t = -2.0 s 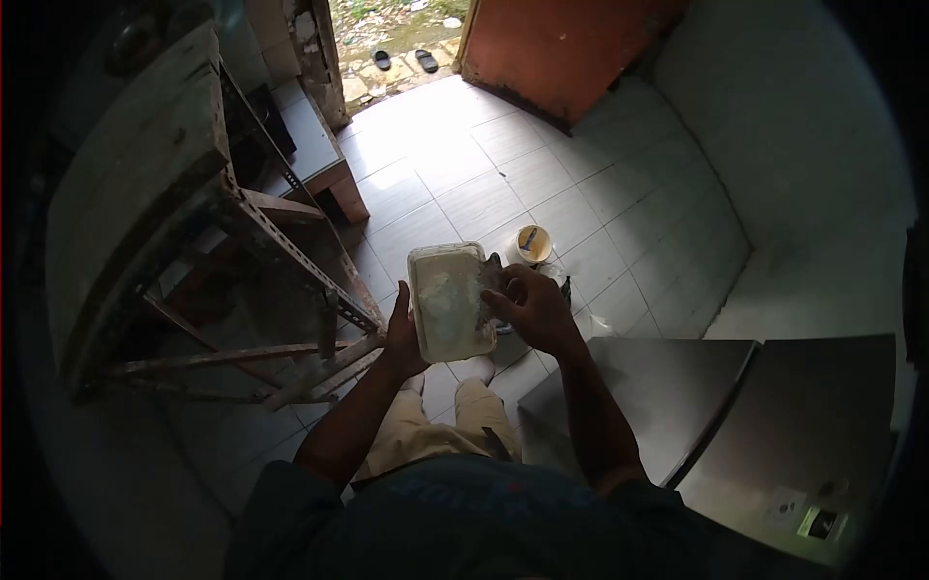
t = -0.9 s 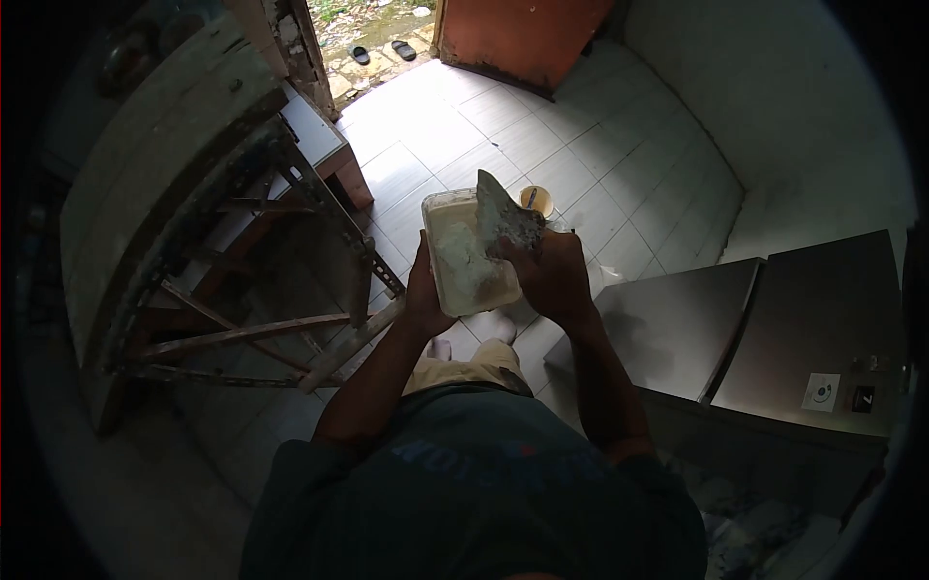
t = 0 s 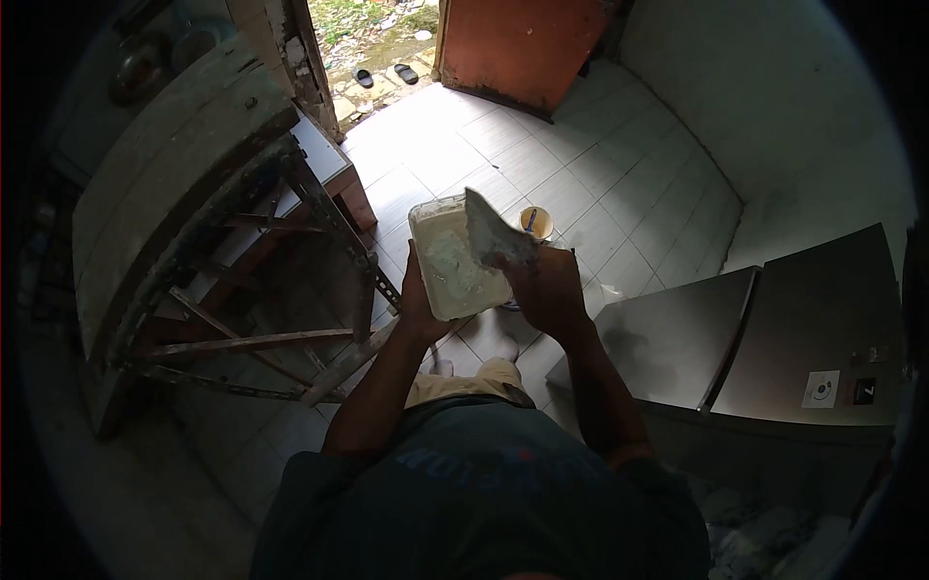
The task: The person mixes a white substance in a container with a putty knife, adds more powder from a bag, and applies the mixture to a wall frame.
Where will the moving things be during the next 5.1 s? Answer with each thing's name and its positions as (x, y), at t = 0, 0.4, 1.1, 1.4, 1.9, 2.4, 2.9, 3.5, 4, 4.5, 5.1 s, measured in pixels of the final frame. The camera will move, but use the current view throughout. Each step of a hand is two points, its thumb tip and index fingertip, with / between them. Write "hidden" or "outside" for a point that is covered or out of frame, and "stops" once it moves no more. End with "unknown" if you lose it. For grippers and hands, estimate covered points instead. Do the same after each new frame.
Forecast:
white rectangular plastic container: (457, 258) (463, 263) (467, 266) (473, 271) (474, 271) (455, 272) (447, 277) (434, 270) (441, 272) (431, 269) (429, 267)
wide reddish putty scraper: (495, 235) (487, 222) (476, 257) (474, 220) (496, 218) (462, 258) (438, 265) (443, 252) (430, 227) (441, 223) (438, 284)
left hand: (410, 242)/(461, 229) (417, 245)/(466, 233) (421, 249)/(471, 239) (437, 249)/(479, 242) (428, 248)/(478, 239) (410, 255)/(458, 243) (404, 261)/(452, 247) (390, 259)/(436, 242) (404, 255)/(450, 244) (386, 252)/(435, 240) (384, 260)/(433, 244)
right hand: (500, 258)/(502, 258) (490, 250)/(489, 246) (481, 272)/(495, 271) (479, 251)/(487, 249) (496, 242)/(504, 244) (471, 274)/(485, 270) (450, 284)/(469, 278) (451, 273)/(465, 268) (432, 254)/(448, 253) (443, 248)/(458, 247) (455, 308)/(456, 295)

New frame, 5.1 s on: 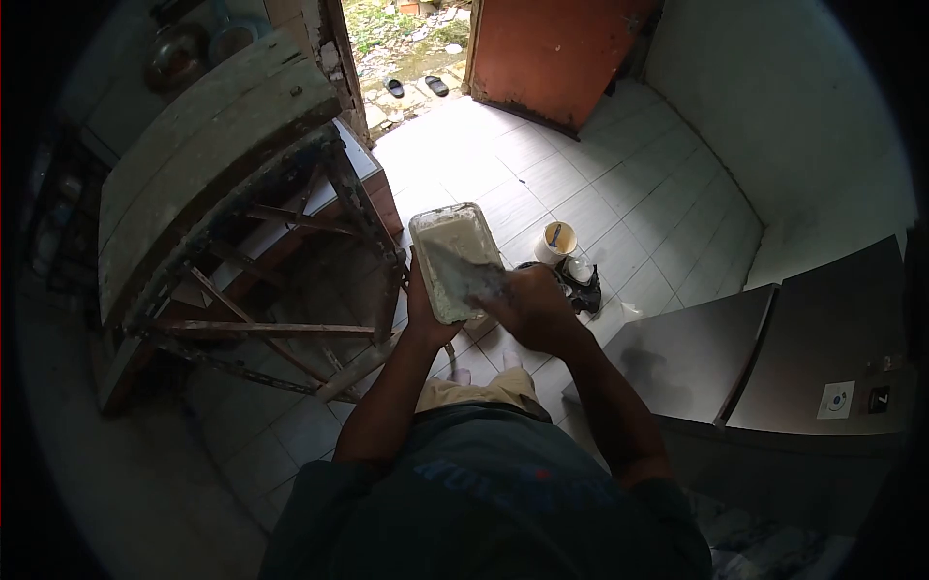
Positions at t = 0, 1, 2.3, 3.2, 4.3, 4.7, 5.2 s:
white rectangular plastic container: (457, 262) (458, 272) (431, 269) (428, 264) (453, 274) (446, 275) (451, 261)
wide reddish putty scraper: (466, 274) (459, 252) (448, 229) (430, 260) (453, 235) (448, 265) (447, 273)
left hand: (413, 252)/(462, 240) (412, 257)/(462, 244) (383, 260)/(430, 242) (389, 255)/(434, 241) (406, 261)/(452, 248) (399, 263)/(445, 248) (405, 246)/(452, 233)
right hand: (481, 298)/(482, 287) (466, 273)/(478, 261) (447, 251)/(463, 251) (437, 280)/(443, 275) (462, 252)/(476, 250) (455, 288)/(460, 281) (457, 292)/(468, 288)

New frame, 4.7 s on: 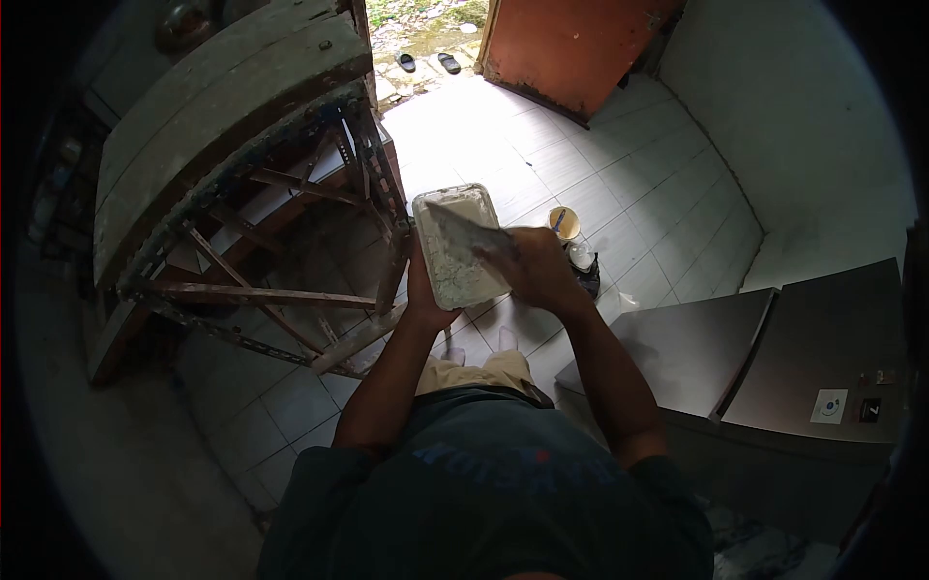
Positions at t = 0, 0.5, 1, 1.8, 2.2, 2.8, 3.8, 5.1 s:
white rectangular plastic container: (463, 246) (469, 233) (464, 234) (477, 249) (491, 247) (520, 261) (526, 279) (494, 299)
wide reddish putty scraper: (470, 235) (468, 243) (466, 237) (515, 224) (508, 242) (537, 259) (537, 279) (505, 292)
small clear plastic cup: hidden hidden hidden hidden (569, 271) (569, 271) (564, 274) (532, 278)
left hand: (415, 231)/(464, 219) (423, 214)/(472, 204) (420, 219)/(467, 211) (437, 228)/(485, 223) (456, 228)/(493, 229) (506, 248)/(519, 252) (516, 270)/(521, 272) (481, 295)/(487, 293)
right hand: (477, 259)/(480, 252) (478, 263)/(487, 260) (471, 262)/(481, 260) (516, 243)/(517, 245) (514, 260)/(520, 260) (577, 247)/(576, 246) (566, 277)/(569, 272) (533, 282)/(541, 273)

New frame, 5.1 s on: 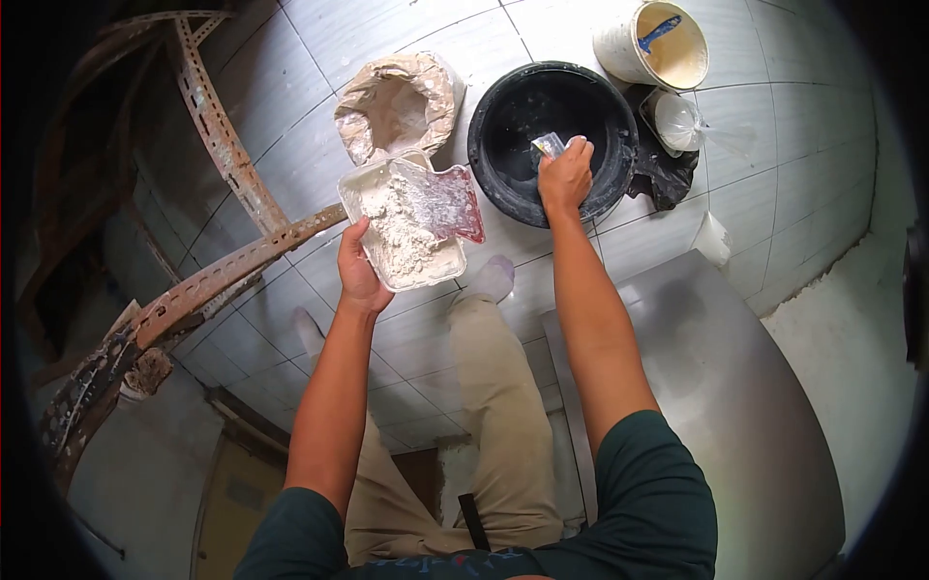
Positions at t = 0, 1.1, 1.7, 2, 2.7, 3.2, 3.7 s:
white rectangular plastic container: (402, 223) (476, 215) (542, 221) (566, 210) (679, 409) hidden hidden
wide reddish putty scraper: (441, 202) (538, 183) (592, 213) (606, 211) (825, 438) hidden hidden
small clear plastic cup: (549, 148) (552, 276) (667, 237) (645, 172) (891, 367) hidden hidden
left hand: (358, 219)/(391, 201) (434, 209)/(473, 194) (506, 211)/(534, 199) (536, 199)/(556, 190) (593, 451)/(671, 348) unknown
right hand: (548, 156)/(575, 144) (509, 264)/(586, 286) (690, 238)/(677, 239) (647, 173)/(646, 177) (815, 491)/(838, 386) unknown

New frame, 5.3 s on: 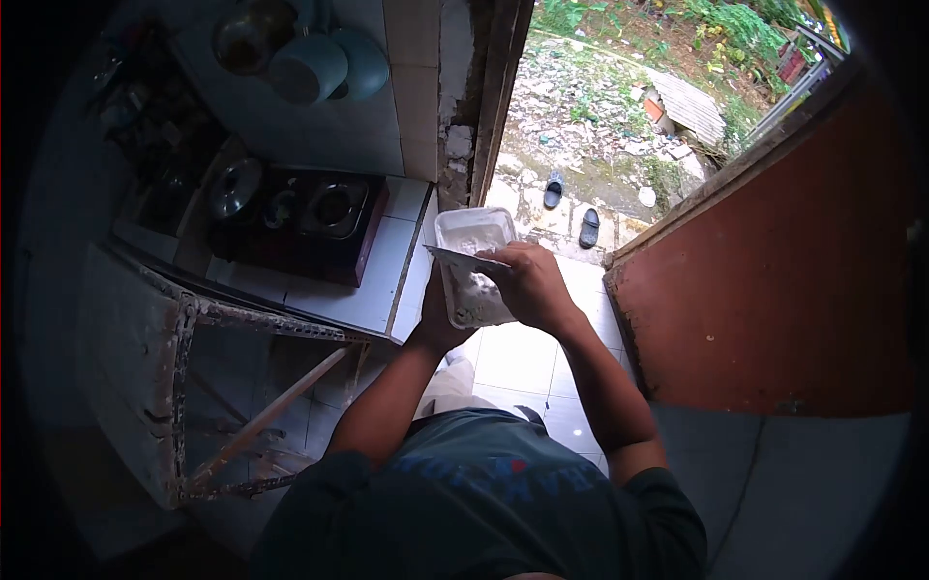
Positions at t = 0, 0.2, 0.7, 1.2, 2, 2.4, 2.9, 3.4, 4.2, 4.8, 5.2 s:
white rectangular plastic container: (478, 267) (456, 222) (431, 176) (384, 170) (385, 178) (388, 178) (396, 168) (398, 159) (420, 173) (422, 148) (452, 152)
wide reddish putty scraper: (467, 261) (457, 243) (432, 136) (389, 154) (420, 158) (426, 169) (423, 166) (425, 171) (489, 191) (487, 169) (503, 117)
left hand: (478, 298)/(481, 255) (423, 218)/(464, 202) (388, 167)/(431, 153) (357, 179)/(377, 152) (352, 181)/(382, 158) (359, 182)/(385, 159) (390, 170)/(392, 150) (376, 168)/(401, 143) (384, 180)/(408, 155) (386, 157)/(415, 131) (416, 154)/(447, 130)
right hand: (498, 274)/(479, 261) (482, 244)/(464, 235) (449, 145)/(442, 139) (408, 157)/(400, 152) (419, 159)/(436, 163) (425, 174)/(442, 180) (421, 170)/(426, 179) (451, 169)/(429, 164) (523, 193)/(505, 179) (512, 173)/(506, 160) (509, 114)/(517, 129)

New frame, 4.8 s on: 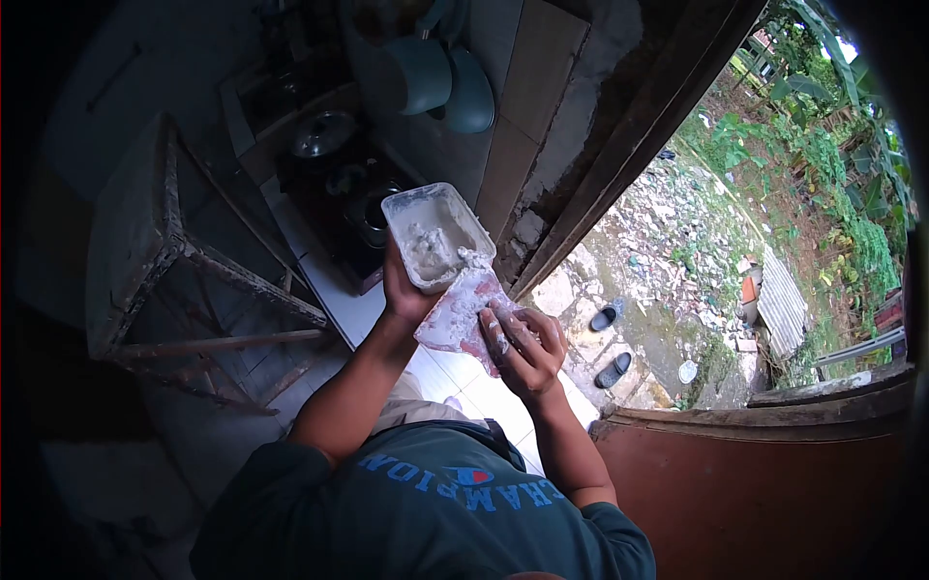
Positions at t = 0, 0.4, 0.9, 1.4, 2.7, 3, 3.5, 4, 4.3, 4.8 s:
white rectangular plastic container: (437, 238) (460, 263) (442, 278) (435, 286) (453, 276) (442, 278) (440, 272) stops
wide reddish putty scraper: (466, 313) (539, 257) (532, 264) (492, 296) (473, 256) (445, 256) (463, 245) (448, 244) (446, 259) (450, 254)
left hand: (393, 228)/(443, 214) (419, 245)/(472, 234) (400, 262)/(451, 252) (394, 272)/(446, 266) (418, 257)/(470, 246) (411, 303)/(454, 253) (453, 317)/(444, 236) (470, 322)/(433, 244) (403, 256)/(452, 239) (466, 321)/(437, 238)
right hand: (494, 330)/(489, 318) (547, 258)/(547, 278) (543, 261)/(537, 277) (509, 310)/(501, 296) (476, 261)/(487, 257) (450, 276)/(458, 276) (473, 254)/(475, 237) (461, 252)/(465, 245) stops

